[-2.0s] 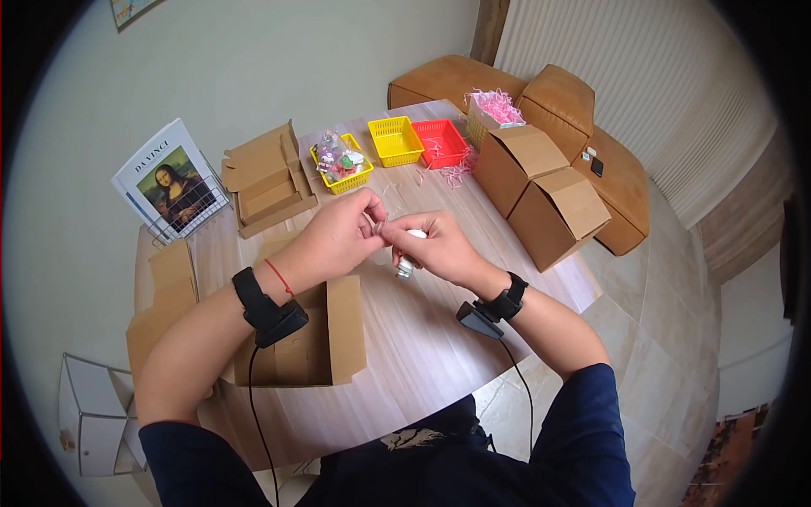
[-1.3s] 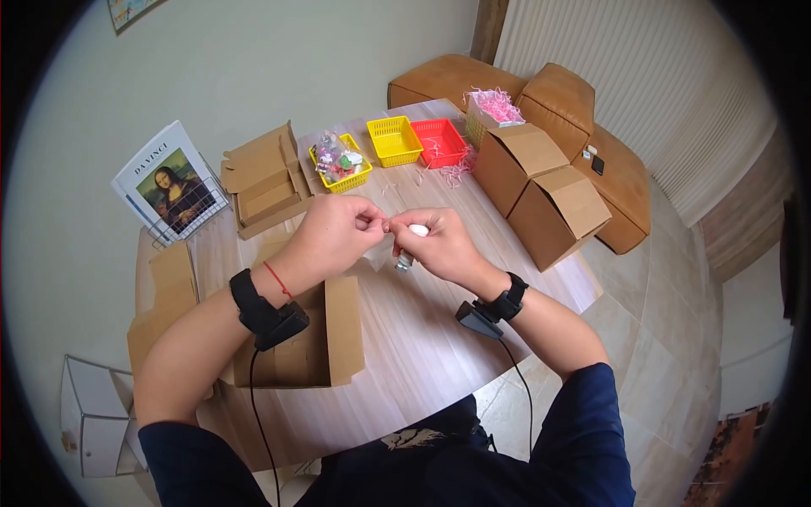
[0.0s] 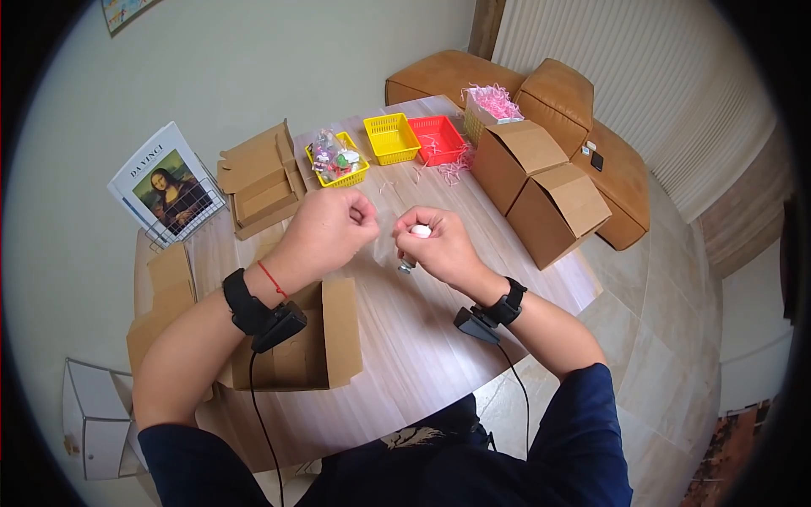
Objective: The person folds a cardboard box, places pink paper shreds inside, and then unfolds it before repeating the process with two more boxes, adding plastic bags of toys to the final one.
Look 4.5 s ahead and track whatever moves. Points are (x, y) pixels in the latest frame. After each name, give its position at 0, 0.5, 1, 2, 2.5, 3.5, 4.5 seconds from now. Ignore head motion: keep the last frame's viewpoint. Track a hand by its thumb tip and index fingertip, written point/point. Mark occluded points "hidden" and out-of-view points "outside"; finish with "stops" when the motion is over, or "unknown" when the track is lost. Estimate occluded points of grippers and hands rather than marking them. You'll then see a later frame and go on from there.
small white and pink toy figure: (413, 246) (414, 237) (399, 221) (397, 231) (399, 224) (405, 238) (400, 235)
left hand: (372, 223)/(366, 224) (374, 222)/(365, 218) (380, 214)/(375, 215) (375, 214)/(372, 213) (370, 218)/(365, 218) (385, 232)/(384, 231) (387, 238)/(386, 232)
right hand: (393, 234)/(393, 237) (409, 212)/(405, 213) (391, 223)/(379, 211) (407, 224)/(380, 214) (403, 223)/(381, 213) (408, 235)/(387, 227) (400, 236)/(388, 230)

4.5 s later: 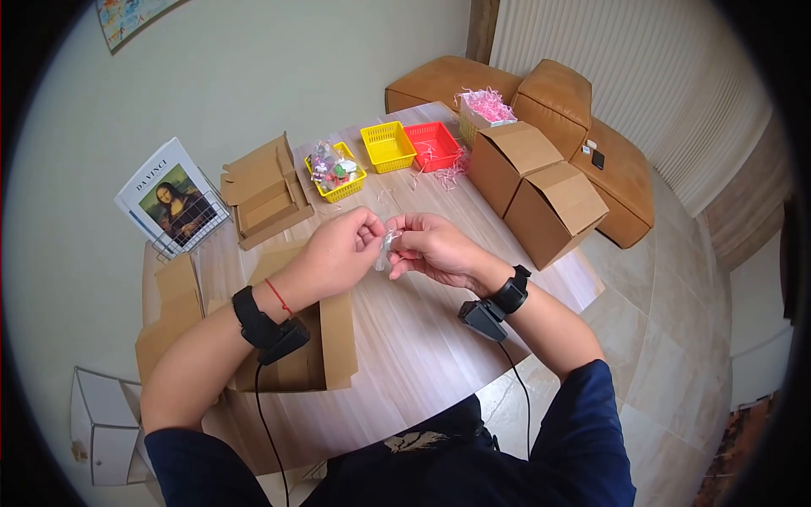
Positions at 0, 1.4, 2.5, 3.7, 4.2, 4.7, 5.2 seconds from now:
small white and pink toy figure: (392, 240) (377, 228) (379, 231) (358, 234) (332, 179) (336, 173) (330, 162)
small clear plastic bag: (385, 250) (380, 227) (383, 227) (358, 228) (330, 174) (335, 167) (330, 160)
left hand: (379, 243)/(377, 237) (382, 216)/(376, 209) (384, 199)/(385, 205) (342, 217)/(333, 221) (321, 160)/(313, 166) (328, 154)/(324, 154) (309, 147)/(301, 153)
right hand: (391, 241)/(380, 235) (394, 222)/(393, 217) (391, 219)/(382, 202) (364, 205)/(368, 214) (336, 156)/(343, 160) (338, 152)/(341, 150) (348, 131)/(350, 137)

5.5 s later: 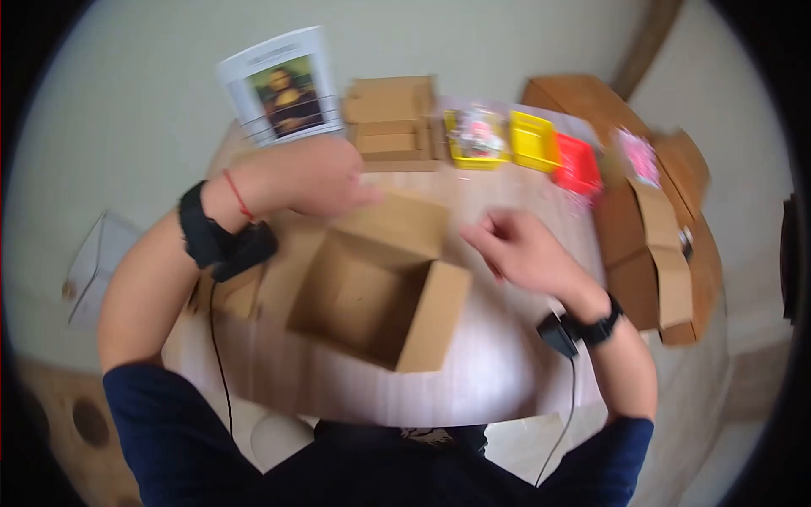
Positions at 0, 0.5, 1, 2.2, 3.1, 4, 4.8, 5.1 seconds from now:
brown cardboard box: (370, 295) (363, 294) (297, 218) (290, 197) stops
brown cardboard box: (649, 289) (649, 289) (649, 289) (654, 296) (628, 326) (461, 321) (454, 298) (461, 297)
left hand: (376, 196)/(332, 195) (311, 289)/(296, 287) (253, 231)/(242, 239) (575, 324)/(568, 314) (605, 354)/(611, 300) (408, 390)/(396, 324) (446, 295)/(428, 239) (394, 272)/(390, 228)
right hand: (462, 232)/(487, 257) (410, 290)/(429, 289) (335, 196)/(348, 201) (690, 313)/(700, 317) (629, 375)/(654, 366) (498, 391)/(526, 353) (482, 340)/(507, 303) (544, 336)/(557, 307)

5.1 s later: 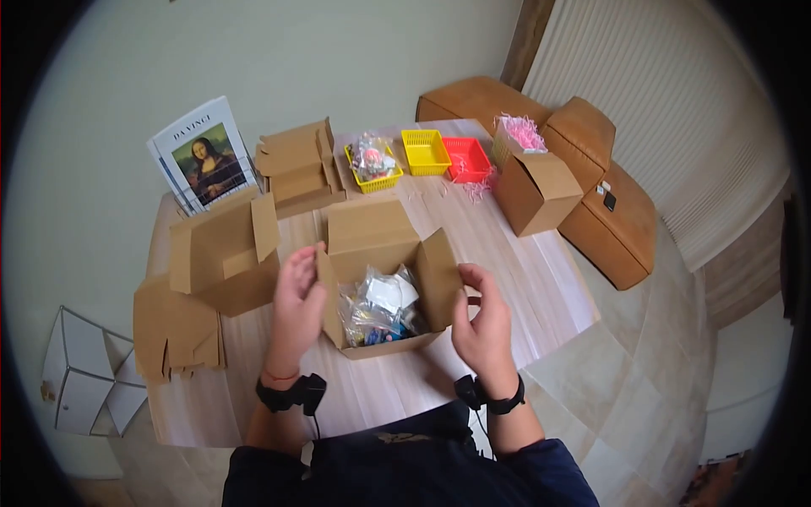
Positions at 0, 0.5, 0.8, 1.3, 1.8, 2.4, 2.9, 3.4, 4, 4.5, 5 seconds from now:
bunch of bagged toys, white and black: (384, 295) (384, 295) (384, 295) hidden hidden (406, 318) (403, 295) (408, 235) (444, 109) (434, 132) (423, 162)
left hand: (323, 283)/(311, 249) (327, 305)/(321, 287) (382, 302)/(375, 267) (400, 329)/(420, 312) (386, 316)/(390, 310) (377, 306)/(383, 306) (376, 279)/(390, 278) (387, 242)/(392, 235) (447, 133)/(448, 117) (447, 128)/(448, 131) (431, 160)/(428, 162)
right hand: (459, 295)/(460, 268) (433, 304)/(437, 296) (437, 304)/(447, 286) (433, 321)/(439, 275) (437, 317)/(438, 279) (430, 312)/(430, 281) (402, 310)/(412, 266) (398, 269)/(414, 229) (460, 80)/(435, 103) (449, 110)/(436, 124) (435, 155)/(437, 155)

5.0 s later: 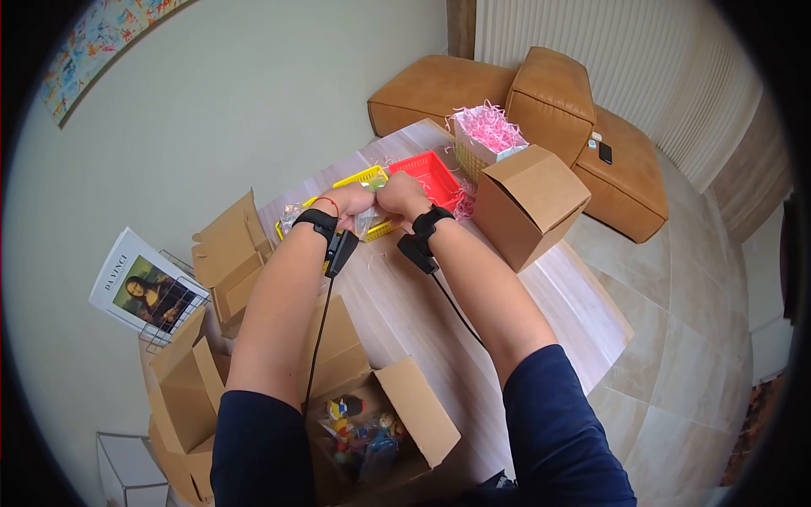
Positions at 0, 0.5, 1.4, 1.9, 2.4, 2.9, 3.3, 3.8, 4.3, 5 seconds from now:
brown cardboard box: (364, 418) (364, 418) (364, 418) (351, 411) (347, 406) (339, 407) (341, 410) (342, 415) (349, 420) (353, 420)
bunch of bagged toys, yellow and multicolored: (346, 417) (346, 417) (346, 417) hidden hidden hidden hidden hidden (342, 437) (319, 329)
left hand: (382, 204)/(380, 205) (373, 203)/(354, 200) (365, 438)/(346, 420) (346, 471)/(349, 446) (330, 439)/(341, 418) (350, 458)/(353, 432) (353, 457)/(356, 432) (360, 456)/(363, 430) (354, 454)/(367, 426) (327, 360)/(321, 316)
right hand: (382, 200)/(386, 196) (379, 197)/(378, 191) (353, 371)/(359, 363) (387, 458)/(376, 446) (404, 455)/(372, 430) (405, 451)/(394, 438) (399, 453)/(393, 440) (392, 453)/(393, 439) (373, 449)/(370, 426) (290, 382)/(305, 287)

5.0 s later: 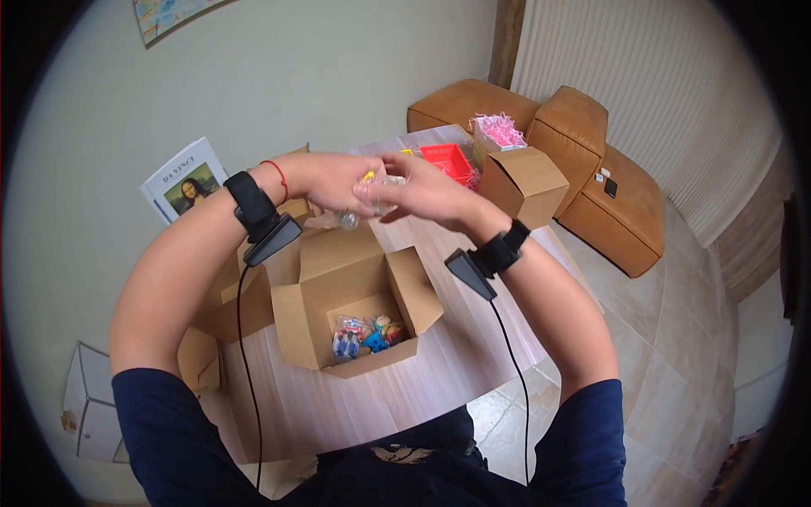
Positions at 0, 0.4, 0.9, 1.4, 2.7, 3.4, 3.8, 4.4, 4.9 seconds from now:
bunch of bagged toys, yellow and multicolored: (367, 193) (403, 141) (406, 162) (405, 164) (401, 168) (401, 168) (401, 168) (401, 168) hidden
bunch of bagged toys, blue and red: (367, 336) (367, 336) (367, 336) (367, 336) (355, 347) (341, 353) (353, 355) (380, 282) (400, 175)
left hand: (366, 215)/(369, 190) (409, 147)/(402, 131) (407, 172)/(398, 151) (391, 180)/(395, 176) (391, 343)/(394, 335) (346, 349)/(357, 342) (354, 368)/(352, 353) (355, 299)/(353, 278) (387, 189)/(396, 169)
right hand: (356, 186)/(367, 165) (403, 129)/(405, 140) (411, 168)/(414, 166) (406, 173)/(412, 172) (375, 303)/(374, 299) (377, 308)/(374, 300) (374, 308)/(372, 304) (382, 255)/(384, 245) (388, 139)/(377, 148)

